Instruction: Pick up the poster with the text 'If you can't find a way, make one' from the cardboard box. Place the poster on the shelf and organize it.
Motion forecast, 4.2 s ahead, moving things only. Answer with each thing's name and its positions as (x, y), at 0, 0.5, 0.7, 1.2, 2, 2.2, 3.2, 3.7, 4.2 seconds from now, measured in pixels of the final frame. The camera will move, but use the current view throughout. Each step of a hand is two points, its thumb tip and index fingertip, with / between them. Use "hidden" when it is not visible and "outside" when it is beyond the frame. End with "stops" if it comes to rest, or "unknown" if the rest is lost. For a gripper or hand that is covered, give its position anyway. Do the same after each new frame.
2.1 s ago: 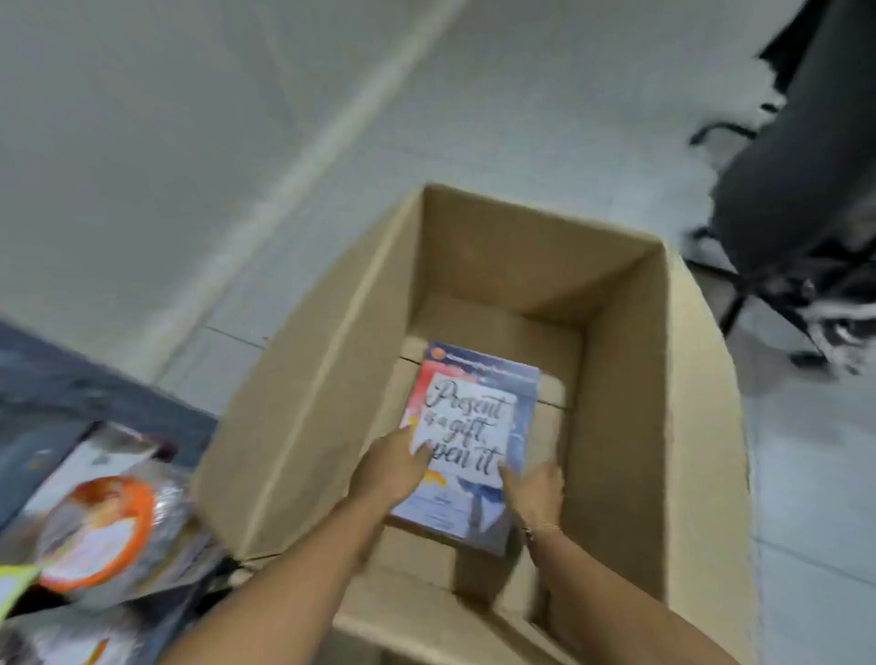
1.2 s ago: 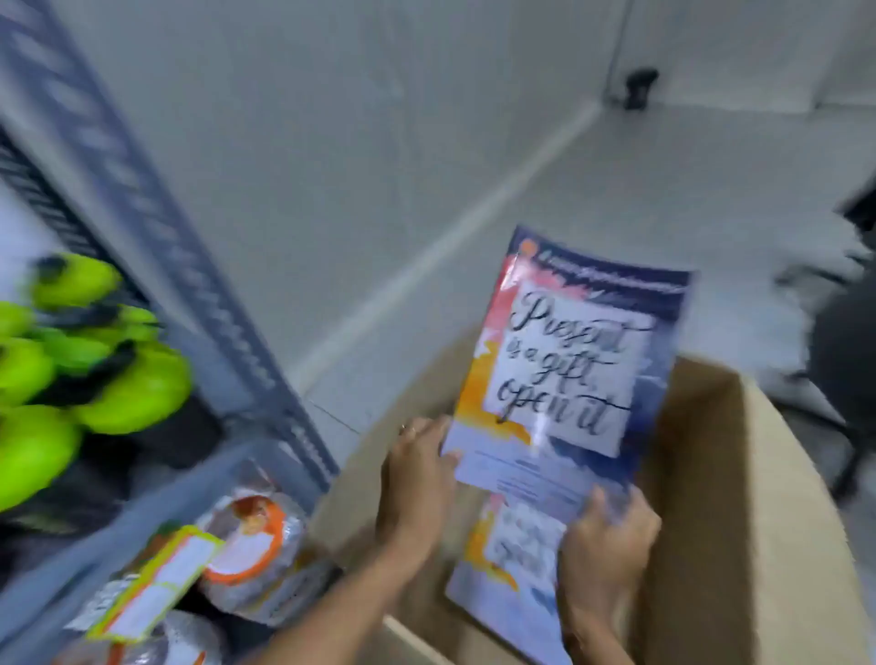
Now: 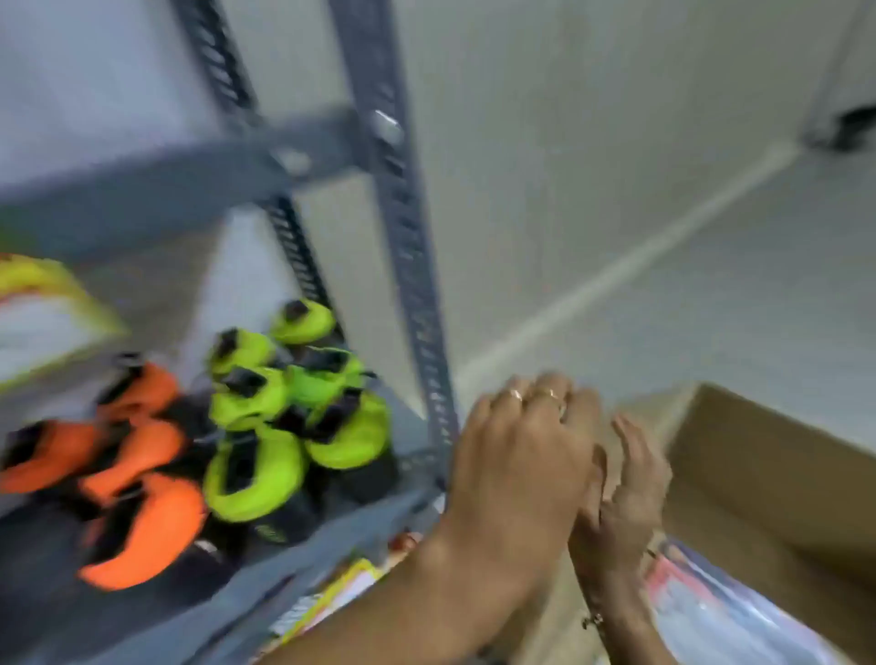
'Present is a gift, open it' poster booklet: (723, 624) (691, 663) (692, 664) (752, 442) outside outside hidden hidden hidden
'If you can't find a way, make one' poster booklet: hidden hidden hidden outside hidden hidden (690, 660) (768, 411) hidden
left hand: (521, 424)/(511, 414) outside/(597, 651) outside (576, 481)/(571, 426) outside outside (607, 651)/(598, 632) (585, 489)/(588, 454) unknown
right hand: (617, 473)/(627, 451) outside outside (769, 542)/(843, 556) (5, 27)/(55, 53) outside outside (751, 542)/(786, 539) outside

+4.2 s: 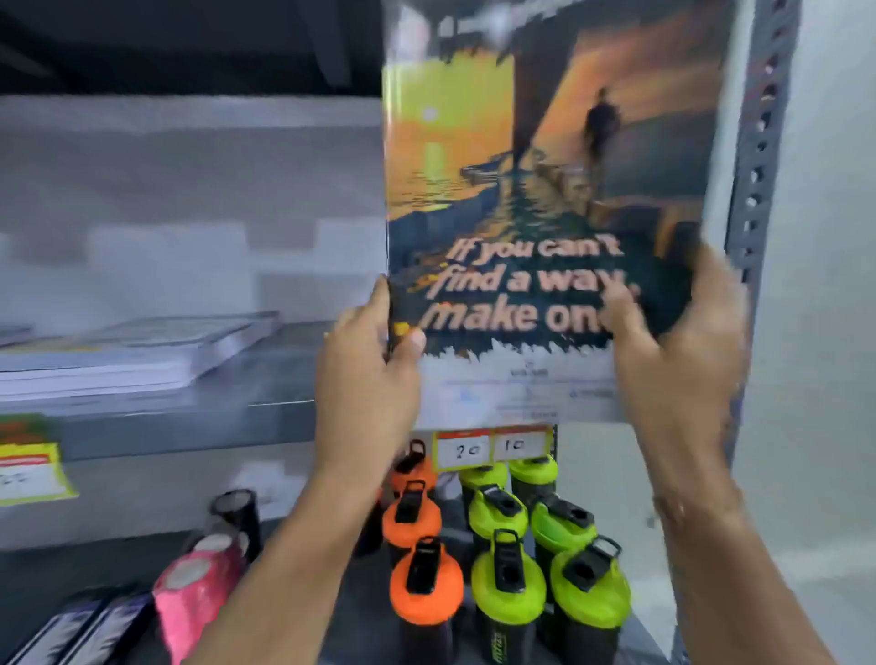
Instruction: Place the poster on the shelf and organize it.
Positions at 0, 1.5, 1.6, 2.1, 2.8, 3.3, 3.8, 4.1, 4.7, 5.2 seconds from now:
'If you can't find a way, make one' poster booklet: (547, 208) hidden hidden hidden (478, 359) hidden hidden hidden hidden hidden
'If you can't find a way, make one' poster booklet: hidden outside outside outside (463, 240) (478, 327) (486, 328) (494, 328) stops
left hand: (409, 324)/(403, 277) outside outside outside (367, 287)/(356, 298) (433, 312)/(404, 360) (430, 362)/(413, 334) (426, 358)/(412, 333) (417, 353)/(409, 338) (415, 353)/(408, 338)
right hand: (597, 265)/(636, 223) outside outside outside (544, 274)/(551, 251) (536, 317)/(564, 345) (564, 352)/(569, 339) (572, 346)/(568, 336) (571, 343)/(573, 345) (575, 352)/(582, 332)

